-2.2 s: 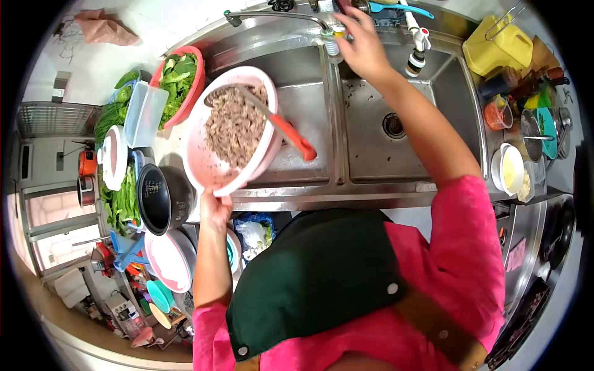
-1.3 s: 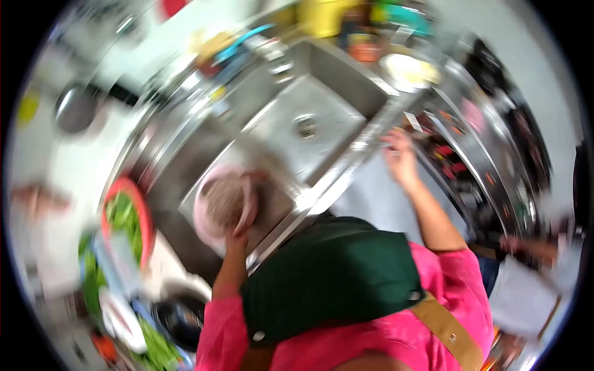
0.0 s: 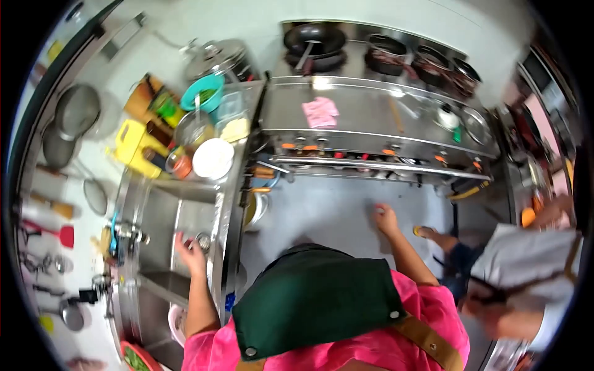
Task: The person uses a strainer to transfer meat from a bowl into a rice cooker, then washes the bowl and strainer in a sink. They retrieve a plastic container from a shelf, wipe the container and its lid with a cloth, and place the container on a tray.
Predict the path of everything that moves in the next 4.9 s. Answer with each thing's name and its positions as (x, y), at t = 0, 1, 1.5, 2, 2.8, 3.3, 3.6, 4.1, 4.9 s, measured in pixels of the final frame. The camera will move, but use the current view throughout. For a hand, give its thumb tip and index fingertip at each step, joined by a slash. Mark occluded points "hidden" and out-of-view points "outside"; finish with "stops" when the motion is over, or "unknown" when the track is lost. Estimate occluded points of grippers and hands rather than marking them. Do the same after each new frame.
long-handled steel ladle: (230, 76) (216, 60) (187, 30) (160, 67) (175, 71) (186, 48) (196, 41) (204, 57) (186, 54)
steel pot lid with red knob: (215, 58) (215, 58) (215, 58) (207, 69) (235, 55) (236, 49) stops
left hand: (194, 242)/(180, 232) (203, 119)/(201, 116) (211, 60)/(207, 64) (182, 103)/(179, 105) (193, 108)/(188, 109) (203, 89)/(200, 91) (218, 70)/(208, 73) (194, 101)/(184, 91) (192, 218)/(181, 213)
right hand: (374, 213)/(374, 207) (240, 83)/(242, 83) (204, 59)/(205, 62) (212, 58)/(213, 58) (238, 48)/(242, 43) (244, 43)/(247, 41) (213, 69)/(213, 74) (206, 73)/(204, 73) (208, 52)/(202, 57)

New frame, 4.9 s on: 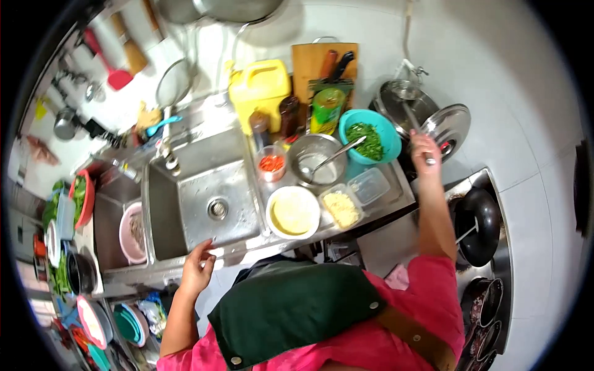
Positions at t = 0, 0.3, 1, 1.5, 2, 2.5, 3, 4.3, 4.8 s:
long-handled steel ladle: (412, 118) (416, 104) (95, 279) (112, 252) (102, 226) (340, 107) (405, 120) (426, 106) (136, 168)
left hand: (212, 259)/(209, 243) (184, 301)/(180, 288) outside outside outside (147, 326)/(141, 321) (201, 319)/(194, 311) (207, 322)/(203, 317) (205, 339)/(202, 335)
right hand: (426, 135)/(416, 131) (457, 129)/(427, 121) (124, 302)/(115, 296) (127, 262)/(128, 261) (147, 264)/(139, 245) (298, 225)/(323, 206) (402, 129)/(400, 128) (466, 132)/(440, 128) (246, 324)/(201, 250)

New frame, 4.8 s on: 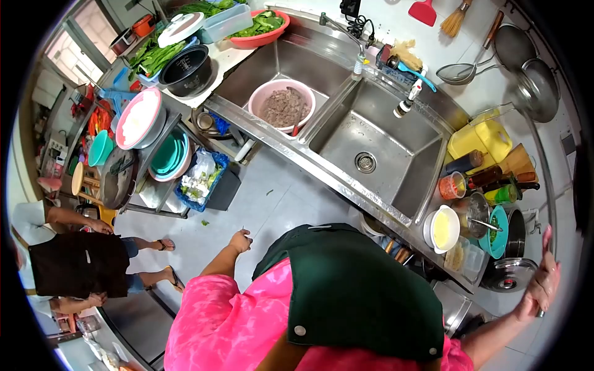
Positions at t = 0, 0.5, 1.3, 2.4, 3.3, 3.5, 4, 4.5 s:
long-handled steel ladle: (545, 172) (328, 107) (383, 76) (513, 246) (553, 241) (545, 206) (346, 104) (326, 87)
left hand: (250, 242)/(249, 235) (230, 268)/(228, 262) (243, 260)/(240, 254) (313, 260)/(309, 252) (269, 242)/(266, 235) (250, 243)/(249, 236) (226, 255)/(224, 247) (228, 269)/(226, 264)
right hand: (557, 263)/(547, 232) (368, 133)/(356, 133) (396, 166)/(411, 139) (516, 247)/(515, 248) (554, 289)/(548, 270) (550, 286)/(543, 257) (417, 148)/(384, 135) (335, 152)/(341, 129)

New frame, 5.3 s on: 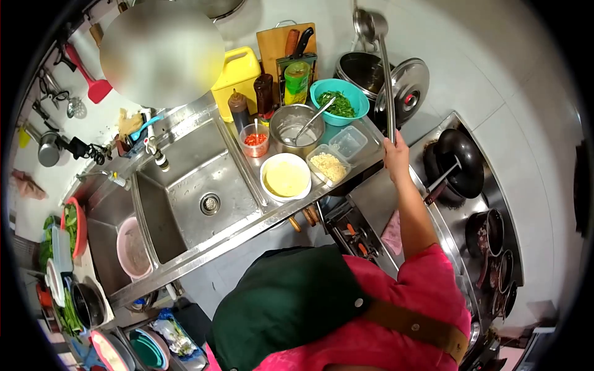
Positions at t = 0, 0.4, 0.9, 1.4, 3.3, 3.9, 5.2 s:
metal strainer with red handle: hidden hidden hidden hidden (143, 246) (140, 247) (134, 265)
left hand: (226, 313)/(222, 311) (237, 314)/(231, 309) (252, 352)/(248, 350) outside (169, 359)/(168, 356) (162, 353)/(162, 352) (166, 352)/(165, 351)
right hand: (385, 140)/(389, 132) (378, 152)/(379, 139) (240, 205)/(236, 190) (136, 283)/(134, 278) (147, 260)/(150, 257) (142, 258)/(145, 255) (131, 267)/(132, 273)

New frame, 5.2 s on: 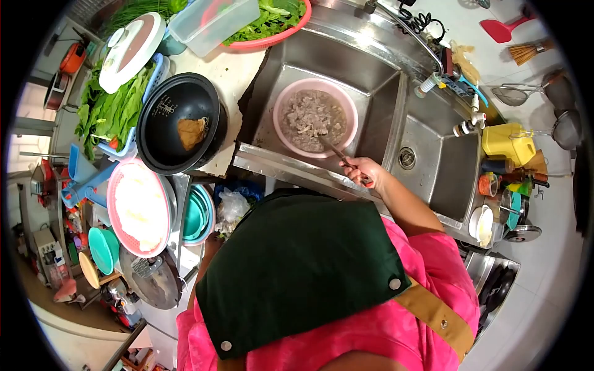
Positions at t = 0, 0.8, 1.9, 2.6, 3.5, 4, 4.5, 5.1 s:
metal strainer with red handle: (333, 148) (349, 134) (338, 147) (217, 115) (340, 110) (337, 107) (342, 108) (347, 125)
chopped meat pieces: (313, 117) (330, 93) (324, 119) (186, 76) (190, 131) stops
left hand: (223, 239)/(218, 234) (223, 234)/(220, 228) (224, 239)/(221, 232) (231, 250)/(226, 245) (224, 239)/(222, 235) (189, 122)/(192, 117) (188, 126)/(190, 120) (179, 123)/(182, 123)
right hand: (348, 158)/(342, 164) (373, 174)/(365, 168) (358, 175)/(353, 173) (291, 164)/(277, 152) (364, 152)/(366, 141) (366, 154)/(366, 143) (367, 145)/(367, 136) (366, 148)/(367, 150)

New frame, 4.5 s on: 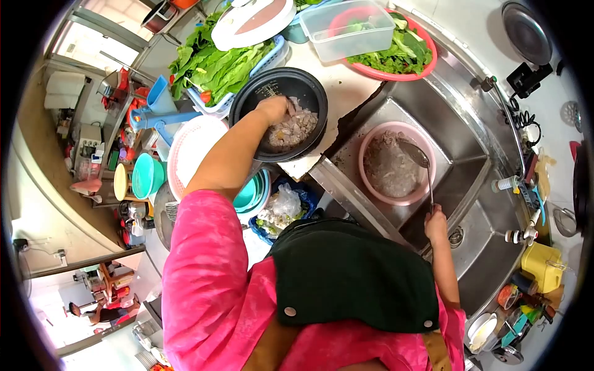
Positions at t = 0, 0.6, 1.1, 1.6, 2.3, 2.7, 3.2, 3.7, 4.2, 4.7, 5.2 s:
metal strainer with red handle: (426, 171) (423, 187) (396, 193) (394, 200) (415, 199) (446, 200) (418, 199) (411, 200) (350, 144) (361, 109) (425, 158)
chopped meat pieces: (393, 167) (393, 167) (393, 167) (385, 165) (412, 168) (447, 150) (417, 160) (411, 164) (337, 71) (285, 116) (285, 116)
left hand: (285, 119)/(289, 114) (280, 114)/(282, 115) (275, 202)/(275, 201) (263, 220)/(261, 221) (265, 222)/(264, 221) (269, 223)/(269, 217) (265, 226)/(268, 219) (266, 223)/(267, 218) (265, 228)/(264, 223) (261, 236)/(261, 232) (264, 238)/(265, 233)
right hand: (431, 214)/(435, 206) (429, 216)/(429, 218) (401, 201)/(399, 205) (407, 208)/(401, 209) (424, 234)/(419, 229) (448, 253)/(443, 239) (422, 233)/(418, 227) (417, 233)/(413, 228) (383, 231)/(376, 209) (380, 202)/(386, 183) (429, 204)/(432, 194)

